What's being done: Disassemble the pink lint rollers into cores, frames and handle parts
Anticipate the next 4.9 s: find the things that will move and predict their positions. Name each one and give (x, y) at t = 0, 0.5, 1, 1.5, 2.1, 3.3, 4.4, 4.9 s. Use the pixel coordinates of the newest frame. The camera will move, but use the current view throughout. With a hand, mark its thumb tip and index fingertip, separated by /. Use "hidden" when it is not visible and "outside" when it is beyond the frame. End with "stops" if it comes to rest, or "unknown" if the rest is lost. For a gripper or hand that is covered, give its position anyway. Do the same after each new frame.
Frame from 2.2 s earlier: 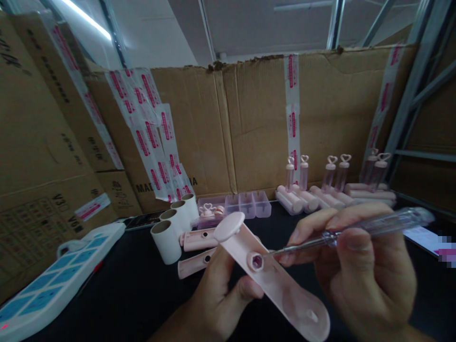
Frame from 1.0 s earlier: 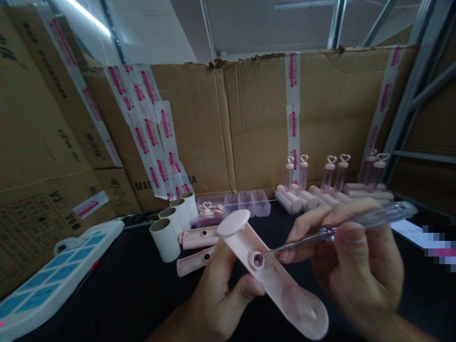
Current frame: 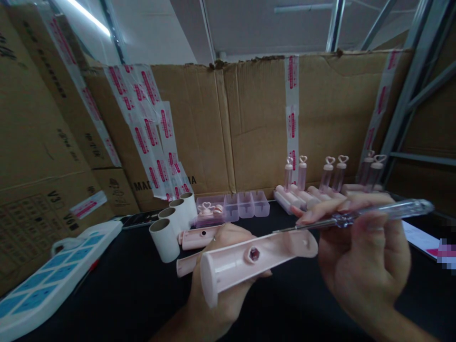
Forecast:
pink lint roller frame: (258, 257) (257, 253) (258, 256) (260, 262) (269, 268) (280, 279) (278, 273) (275, 272)
clear-handled screwdriver: (358, 217) (355, 218) (352, 217) (352, 217) (350, 217) (349, 217) (340, 223) (329, 221)
left hand: (265, 264)/(266, 268) (262, 267)/(261, 252) (265, 269)/(262, 261) (269, 275)/(272, 277) (280, 284)/(277, 281) (285, 291)/(282, 292) (282, 285)/(275, 289) (270, 289)/(281, 275)
right hand: (368, 212)/(349, 214) (367, 211)/(346, 214) (365, 209)/(343, 212) (366, 207)/(342, 211) (366, 209)/(342, 216) (380, 203)/(346, 217) (349, 220)/(334, 225) (333, 213)/(323, 221)

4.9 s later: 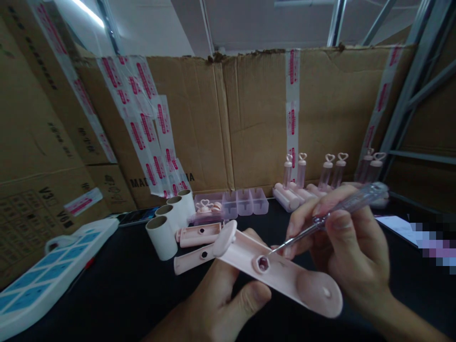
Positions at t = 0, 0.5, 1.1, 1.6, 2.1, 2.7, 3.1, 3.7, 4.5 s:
pink lint roller frame: (274, 271) (274, 278) (271, 277) (266, 278) (265, 279) (266, 280) (264, 277) (265, 277) (267, 265)
clear-handled screwdriver: (331, 219) (331, 223) (324, 220) (312, 223) (337, 233) (327, 226) (330, 227) (331, 231) (305, 216)
left hand: (270, 289)/(280, 273) (260, 291)/(269, 274) (259, 302)/(263, 282) (253, 293)/(264, 282) (249, 292)/(264, 279) (250, 287)/(262, 266) (249, 289)/(264, 267) (249, 288)/(264, 271) (266, 287)/(269, 271)
right hand: (336, 210)/(325, 218) (333, 215)/(327, 222) (321, 215)/(313, 224) (318, 215)/(308, 220) (337, 234)/(330, 235) (323, 224)/(316, 229) (327, 225)/(318, 229) (330, 229)/(321, 229) (310, 203)/(301, 213)

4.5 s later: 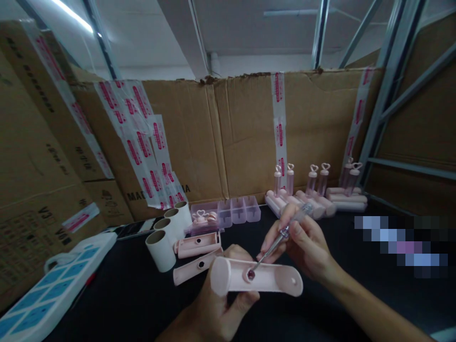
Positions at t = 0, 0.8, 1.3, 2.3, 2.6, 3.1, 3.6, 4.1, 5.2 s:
pink lint roller frame: (255, 277) (253, 271) hidden hidden (249, 279) (261, 218) (260, 224) (260, 231) (260, 245)
clear-handled screwdriver: (285, 234) (284, 232) (275, 235) (279, 237) (279, 238) (289, 185) (297, 202) (291, 221) (293, 219)
left hand: (254, 296)/(257, 282) (254, 288)/(257, 268) unknown
right hand: (289, 223)/(283, 231) (287, 220)/(282, 228) (283, 229)/(274, 237) unknown

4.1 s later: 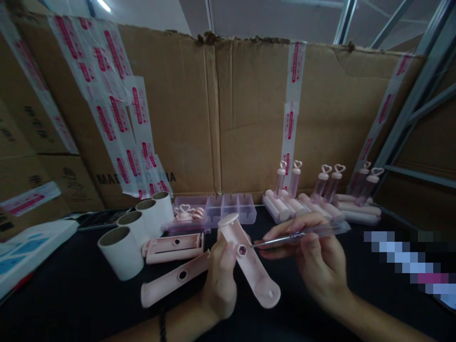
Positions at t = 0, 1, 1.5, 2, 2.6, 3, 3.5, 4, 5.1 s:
pink lint roller frame: (255, 241) (252, 261) (250, 264) (250, 264) (251, 266) (251, 265) (254, 266) (255, 266) (252, 269)
clear-handled screwdriver: (303, 236) (308, 235) (303, 237) (301, 236) (302, 237) (301, 236) (309, 238) (310, 238) (313, 258)
right hand: (305, 232)/(293, 234) (307, 232)/(299, 235) (297, 234)/(293, 236) (295, 233)/(290, 236) (294, 233)/(288, 236) (295, 232)/(289, 234) (306, 234)/(298, 236) (307, 236)/(298, 238) (297, 273)/(293, 253)

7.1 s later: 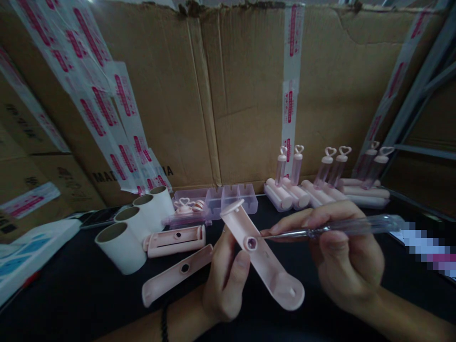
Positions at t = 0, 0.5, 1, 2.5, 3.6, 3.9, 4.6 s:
pink lint roller frame: (260, 255) (261, 257) (258, 257) (255, 259) (264, 244) (268, 254) (263, 263)
clear-handled screwdriver: (331, 231) (331, 231) (322, 228) (307, 225) (319, 212) (325, 211) (334, 225)
left hand: (242, 254)/(258, 235) (242, 257)/(258, 235) (240, 255)/(257, 233) (235, 258)/(253, 239) (255, 250)/(259, 236) (269, 263)/(267, 249) (281, 267)/(283, 241)
right hand: (326, 239)/(314, 229) (330, 238)/(314, 230) (316, 231)/(308, 229) (301, 220)/(293, 224) (316, 211)/(305, 214) (325, 206)/(310, 213) (306, 226)/(316, 227)

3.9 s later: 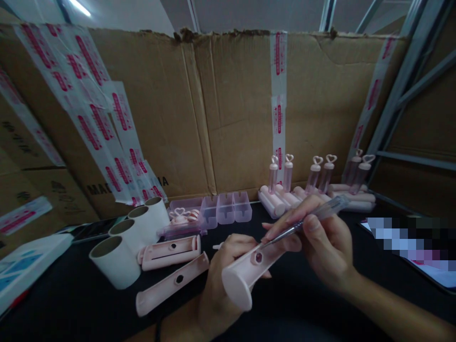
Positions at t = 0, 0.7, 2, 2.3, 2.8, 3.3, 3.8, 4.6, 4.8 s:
pink lint roller frame: (259, 263) (255, 271) (262, 270) (262, 272) (265, 279) (268, 279) (261, 275) (235, 237) (222, 244)
clear-handled screwdriver: (306, 222) (314, 235) (305, 228) (301, 231) (300, 232) (303, 230) (288, 243) (253, 228) (241, 231)
translucent roller handle with heart loop: (222, 247) hidden hidden hidden hidden hidden hidden (242, 282) (245, 286)
left hand: (261, 272)/(258, 258) (272, 276)/(273, 251) (273, 280)/(269, 282) (275, 283)/(269, 283) (279, 296)/(268, 287) (286, 298)/(262, 284) (278, 289)/(262, 283) outside/(296, 335) outside
right hand: (306, 218)/(293, 224) (289, 236)/(298, 237) (289, 214)/(301, 230) (288, 213)/(298, 230) (281, 217)/(296, 233) (288, 214)/(300, 227) (283, 287)/(266, 254) (244, 246)/(246, 237) (237, 251)/(240, 240)

